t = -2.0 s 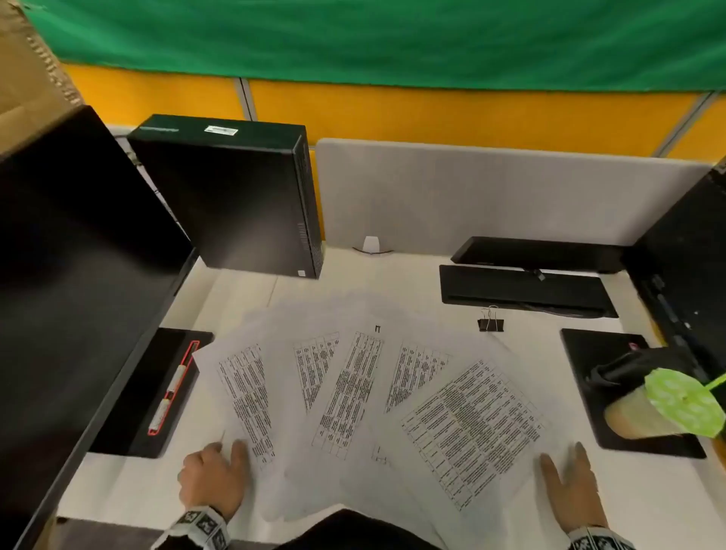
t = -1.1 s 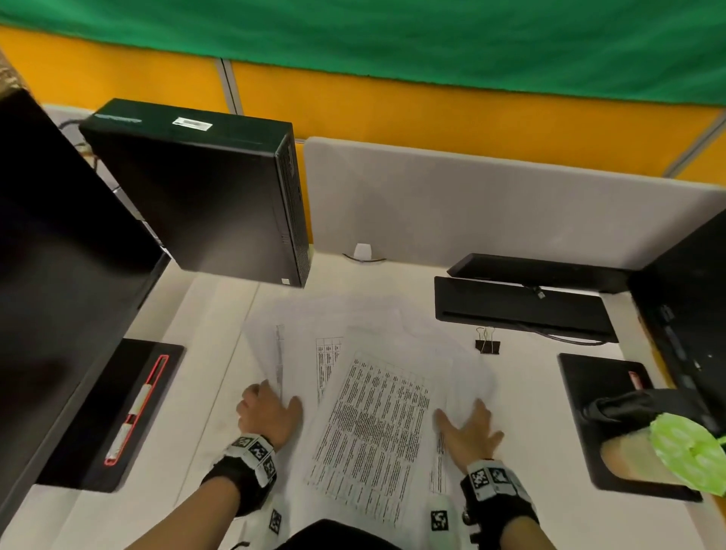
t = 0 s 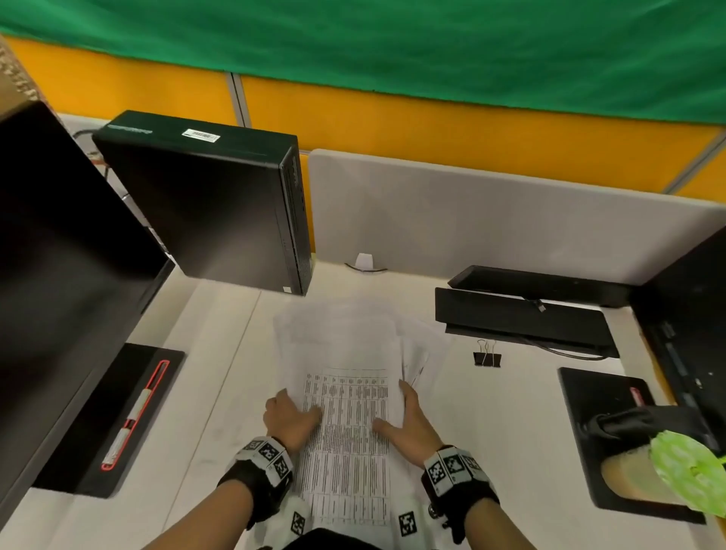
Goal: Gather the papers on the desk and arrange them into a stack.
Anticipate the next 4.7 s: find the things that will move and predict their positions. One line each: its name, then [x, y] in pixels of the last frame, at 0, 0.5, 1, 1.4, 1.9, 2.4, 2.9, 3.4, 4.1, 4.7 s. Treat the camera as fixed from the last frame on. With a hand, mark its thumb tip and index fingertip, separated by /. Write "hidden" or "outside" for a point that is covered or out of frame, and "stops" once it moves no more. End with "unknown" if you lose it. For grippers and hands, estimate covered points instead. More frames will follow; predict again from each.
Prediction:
stack of printed papers: [349, 429] [350, 437] [333, 407] [364, 446] [387, 465] [397, 462] [375, 440] [379, 463] [358, 442] [365, 463]
left hand: [319, 411]/[288, 397] [328, 421]/[300, 427] [311, 426]/[302, 453] [333, 446]/[313, 478] [276, 437]/[251, 440] [278, 448]/[265, 435] [262, 429]/[250, 434] [302, 384]/[275, 380] [251, 394]/[247, 384] [303, 413]/[288, 364]
right hand: [372, 422]/[399, 381] [380, 429]/[408, 392] [467, 452]/[460, 482] [433, 493]/[438, 503] [459, 515]/[470, 522] [481, 497]/[485, 505] [452, 456]/[461, 458] outside [424, 489]/[442, 471] [442, 478]/[464, 472]

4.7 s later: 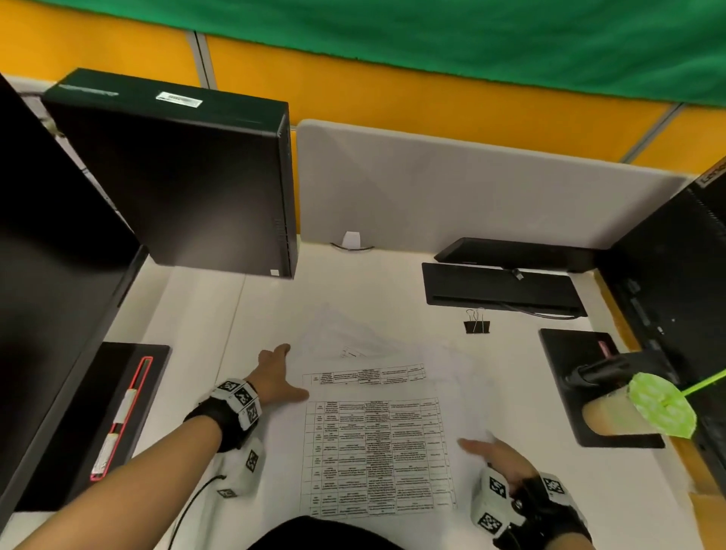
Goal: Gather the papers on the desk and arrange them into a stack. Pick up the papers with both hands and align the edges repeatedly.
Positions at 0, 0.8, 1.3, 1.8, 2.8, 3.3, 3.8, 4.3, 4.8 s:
stack of printed papers: [374, 437] [390, 433] [387, 417] [393, 430] [413, 325] [415, 336] [401, 346] [360, 394] [360, 391]
left hand: [310, 395]/[286, 348] [325, 426]/[302, 397] [318, 388]/[308, 393] [303, 386]/[289, 418] [306, 334]/[304, 310] [319, 333]/[306, 304] [301, 283]/[296, 282] [298, 391]/[302, 388] [286, 357]/[279, 363]
right hand: [452, 439]/[466, 432] [456, 445]/[465, 437] [463, 421]/[482, 421] [460, 463]/[483, 469] [490, 372]/[495, 347] [493, 370]/[505, 349] [478, 370]/[486, 366] [406, 459]/[410, 476] [405, 342]/[426, 337]

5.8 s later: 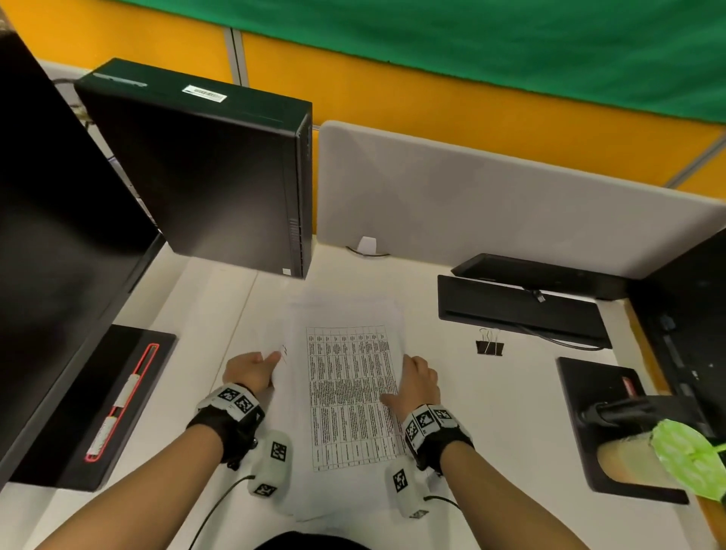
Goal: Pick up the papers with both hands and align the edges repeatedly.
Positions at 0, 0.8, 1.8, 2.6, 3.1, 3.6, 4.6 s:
stack of printed papers: [344, 403] [345, 397] [367, 414] [370, 408] [367, 451] [395, 362] [385, 404]
left hand: [279, 351]/[267, 372] [296, 336]/[292, 354] [302, 349]/[283, 339] [311, 346]/[286, 341] [298, 426]/[288, 420] [294, 352]/[303, 338] [287, 322]/[293, 321]
right hand: [378, 393]/[404, 357] [376, 364]/[399, 338] [442, 476]/[451, 509] [445, 430]/[461, 432] [440, 479]/[476, 477] [478, 424]/[483, 399] [465, 430]/[470, 405]

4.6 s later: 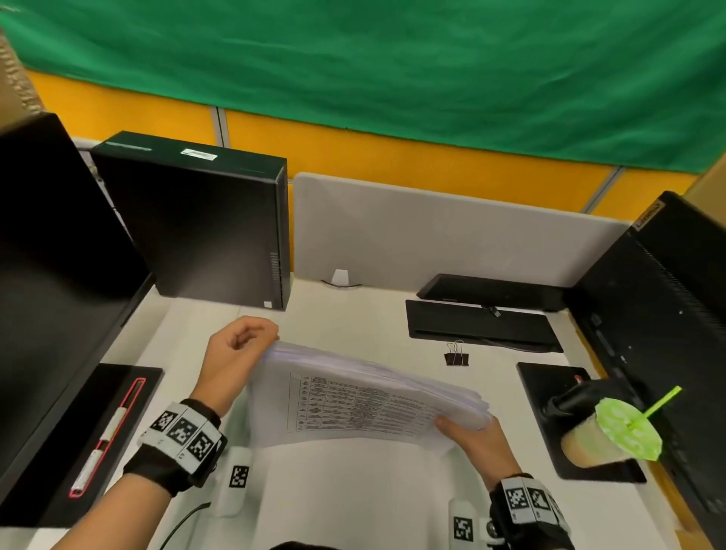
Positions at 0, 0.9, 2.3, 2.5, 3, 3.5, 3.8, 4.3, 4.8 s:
stack of printed papers: [363, 399] [358, 390] [354, 385] [354, 385] [346, 383] [362, 406] [362, 401] [374, 410] [360, 366]
left hand: [273, 330]/[278, 328] [276, 350]/[274, 341] [269, 327]/[271, 327] [267, 331]/[271, 330] [274, 356]/[282, 347] [289, 388]/[283, 360] [288, 391]/[287, 370] [308, 373]/[307, 382] [282, 332]/[281, 324]
right hand: [436, 420]/[438, 399] [431, 398]/[441, 375] [453, 365]/[445, 359] [456, 350]/[444, 357] [421, 390]/[438, 353] [433, 417]/[439, 394] [436, 417]/[442, 396] [446, 390]/[440, 367] [408, 354]/[401, 342]

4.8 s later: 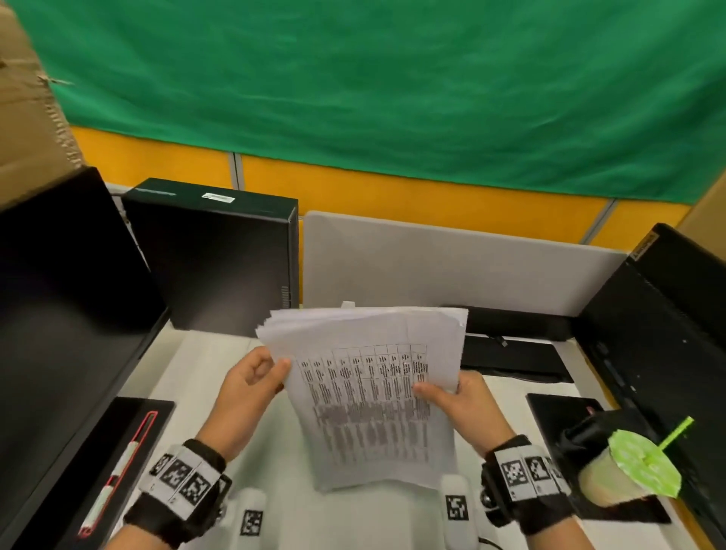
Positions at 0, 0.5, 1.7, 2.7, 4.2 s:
stack of printed papers: [369, 397] [356, 395] [373, 381] stops
left hand: [295, 364]/[293, 356] [288, 367]/[301, 353] [329, 352]/[324, 320] [316, 346]/[330, 355] [328, 382]/[336, 376]
right hand: [415, 385]/[408, 373] [394, 409]/[396, 382] [404, 386]/[405, 369] [415, 371]/[419, 360] [409, 382]/[414, 368]

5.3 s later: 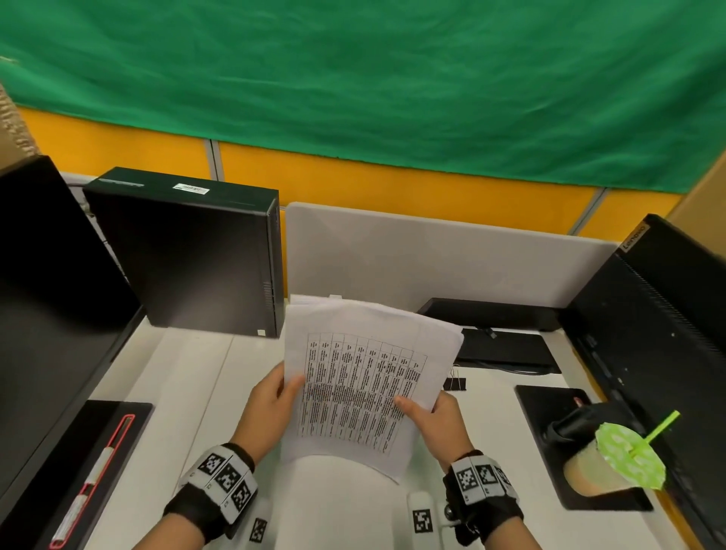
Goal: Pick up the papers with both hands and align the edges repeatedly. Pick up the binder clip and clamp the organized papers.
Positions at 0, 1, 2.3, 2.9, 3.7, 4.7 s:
stack of printed papers: [363, 386] [356, 384] [339, 459] [343, 468] [341, 478] [337, 482]
black binder clip: [455, 383] [455, 383] [455, 383] [455, 383] [442, 395] [408, 376]
left hand: [303, 375]/[314, 368] [304, 298]/[304, 297] [290, 441]/[279, 440] [302, 420]/[294, 429] [294, 432]/[289, 450] [289, 437]/[287, 457]
right hand: [396, 400]/[395, 387] [398, 388]/[400, 376] [368, 445]/[371, 436] [386, 441]/[397, 453] [448, 387]/[453, 389] [407, 381]/[408, 361]

